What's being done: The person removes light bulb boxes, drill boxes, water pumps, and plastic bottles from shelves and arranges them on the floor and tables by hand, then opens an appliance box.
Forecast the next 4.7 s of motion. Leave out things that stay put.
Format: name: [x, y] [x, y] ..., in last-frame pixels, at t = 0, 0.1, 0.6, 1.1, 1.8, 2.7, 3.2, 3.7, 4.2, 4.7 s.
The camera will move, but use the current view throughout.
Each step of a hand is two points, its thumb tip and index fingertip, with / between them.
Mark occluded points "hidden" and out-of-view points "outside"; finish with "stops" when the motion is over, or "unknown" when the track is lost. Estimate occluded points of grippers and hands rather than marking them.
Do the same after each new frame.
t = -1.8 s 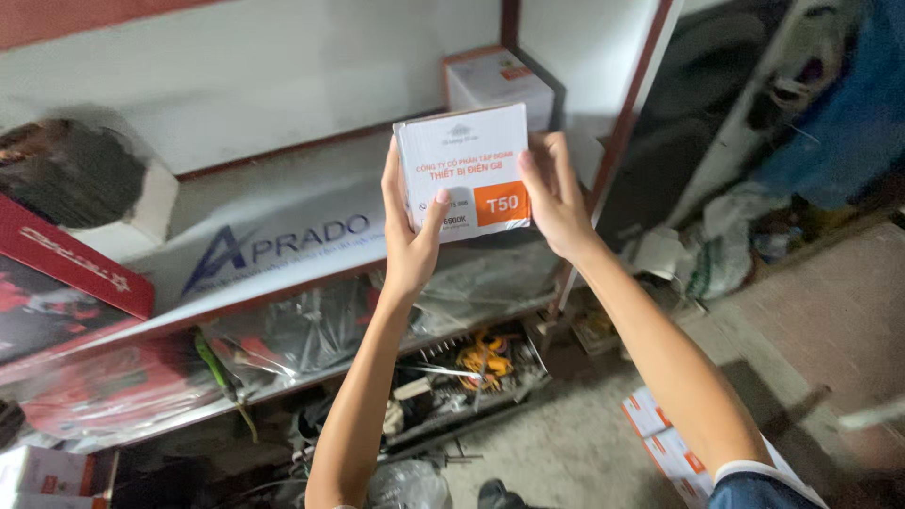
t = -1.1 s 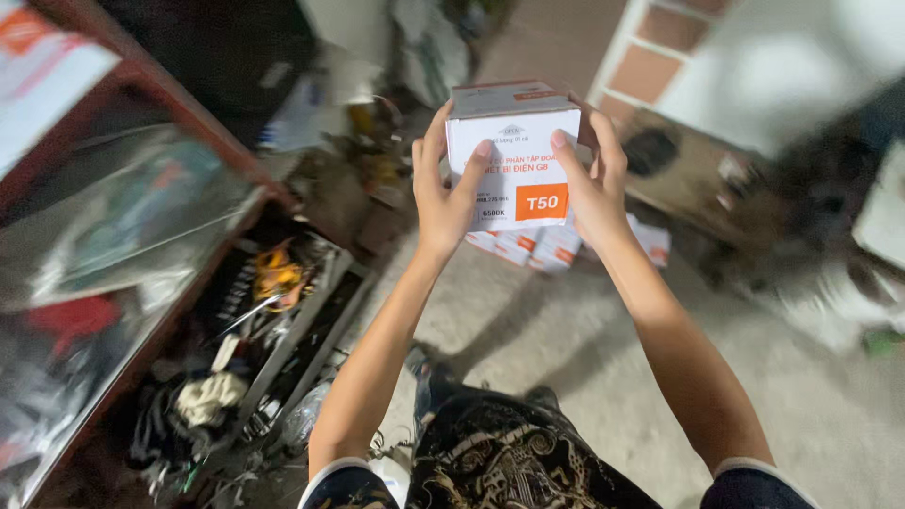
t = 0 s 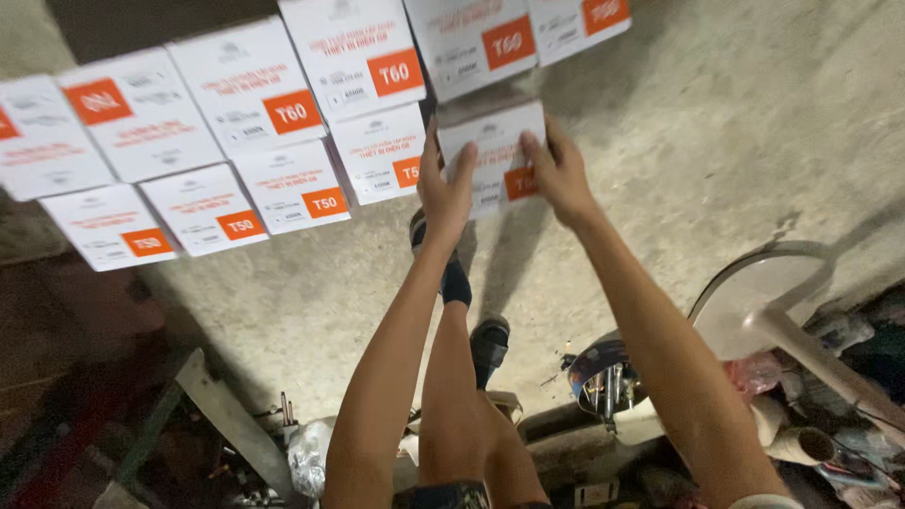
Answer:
left hand: [472, 149]/[437, 118] [478, 133]/[431, 111] [475, 189]/[456, 154] unknown
right hand: [529, 137]/[528, 115] [518, 122]/[518, 96] [563, 158]/[567, 124] unknown

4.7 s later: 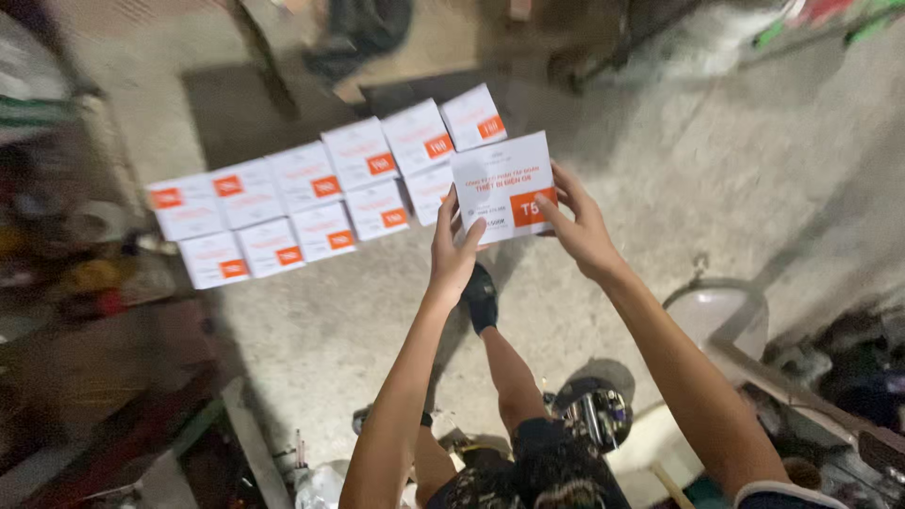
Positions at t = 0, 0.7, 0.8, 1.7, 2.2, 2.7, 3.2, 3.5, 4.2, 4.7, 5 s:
left hand: [483, 223]/[458, 187] [490, 198]/[471, 183] [480, 209]/[466, 193] outside unknown
right hand: [539, 202]/[549, 163] [515, 184]/[521, 165] [517, 196]/[523, 175] outside unknown

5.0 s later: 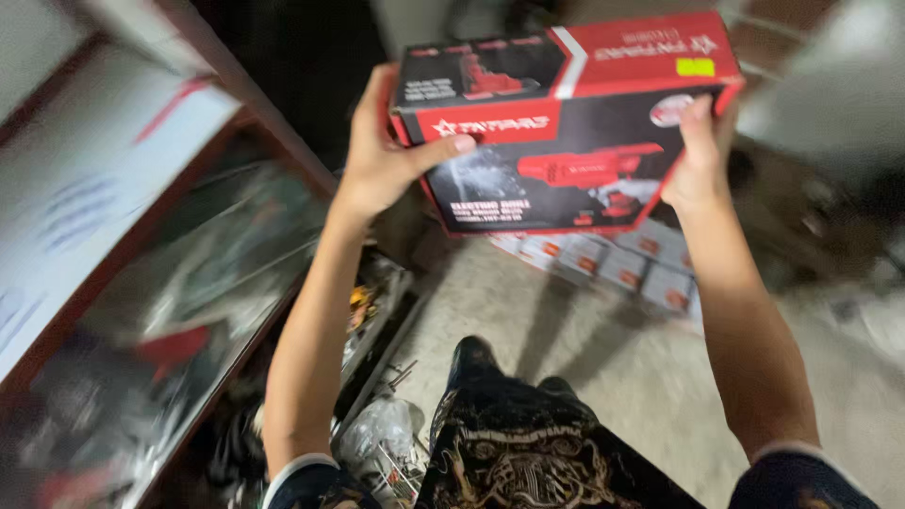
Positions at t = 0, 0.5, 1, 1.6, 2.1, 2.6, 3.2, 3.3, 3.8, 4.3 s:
red and black TNTPRO drill box with yellow sticker: [554, 130] outside outside [892, 174] [883, 184] stops
black plastic bag: [774, 216] [774, 216] [774, 216] [774, 216] [774, 216] [774, 216] [774, 216] [776, 228] [744, 281] [659, 156]
left hand: [469, 142]/[431, 75] outside outside [833, 165]/[857, 130] [866, 156]/[893, 111] [868, 134]/[897, 91] [755, 243]/[760, 211] [752, 251]/[749, 220] [797, 245]/[803, 230] [817, 133]/[816, 121]
right hand: [694, 97]/[682, 80] outside outside outside outside outside [804, 271]/[809, 271] [805, 268]/[809, 267] [790, 237]/[780, 241] [821, 200]/[818, 199]

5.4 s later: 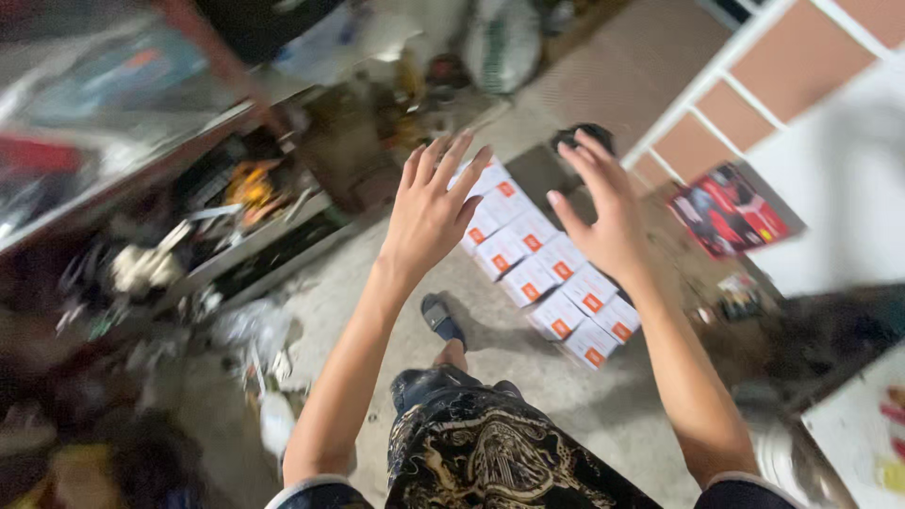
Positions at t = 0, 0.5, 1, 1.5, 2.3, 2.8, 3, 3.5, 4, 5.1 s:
red and black TNTPRO drill box: hidden hidden hidden hidden outside outside outside outside outside [664, 133]
left hand: [475, 202]/[486, 147] [145, 333]/[71, 298] outside outside outside outside outside outside outside [598, 110]/[646, 47]
right hand: [552, 197]/[560, 148] [238, 261]/[186, 214] outside outside outside outside outside outside outside [692, 224]/[770, 192]

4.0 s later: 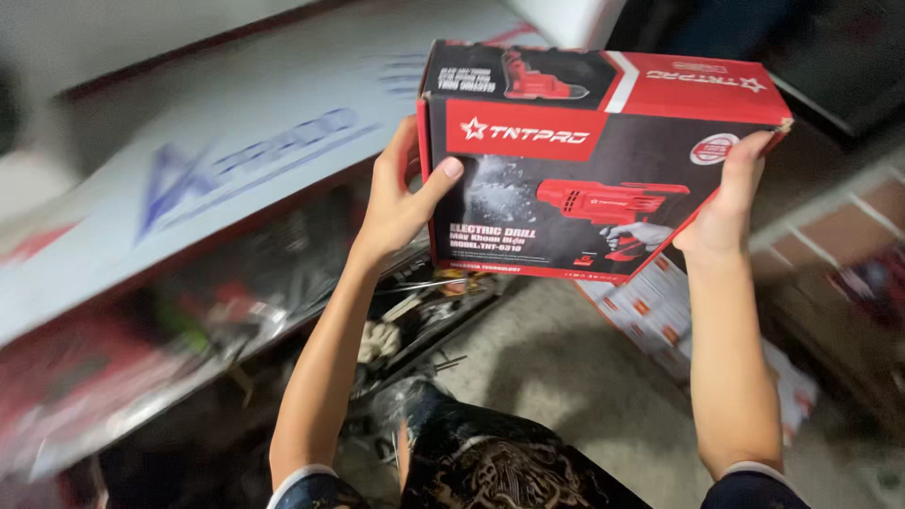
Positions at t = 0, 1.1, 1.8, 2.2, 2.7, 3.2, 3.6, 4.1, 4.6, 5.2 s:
red and black TNTPRO drill box: [587, 163] outside outside outside [884, 303] stops
left hand: [457, 161]/[447, 116] outside [891, 279]/outside [853, 288]/[873, 260] [805, 310]/[803, 301] [840, 343]/[845, 340] [869, 379]/[877, 366] [856, 336]/[860, 326] outside [776, 328]/[813, 282]
right hand: [761, 149]/[723, 106] outside outside outside [894, 340]/outside [886, 384]/outside [882, 393]/outside [897, 368]/outside outside [829, 310]/[844, 251]

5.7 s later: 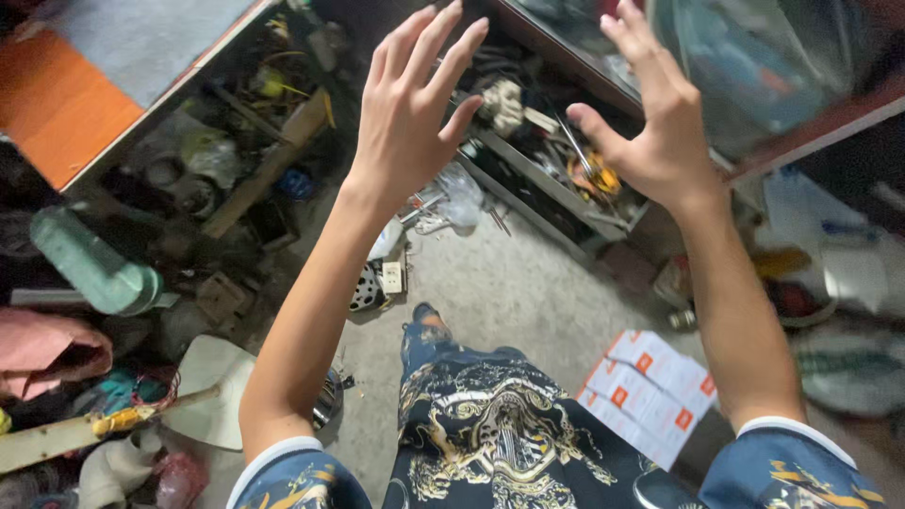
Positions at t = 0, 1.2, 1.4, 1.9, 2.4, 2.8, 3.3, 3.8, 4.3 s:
red and black TNTPRO drill box: hidden hidden outside outside outside outside [714, 55] [789, 272] outside
left hand: [475, 98]/[479, 20] outside outside outside outside outside outside [811, 32]/outside [904, 464]/outside
right hand: [572, 110]/[611, 20] outside outside outside outside outside outside [877, 334]/outside outside

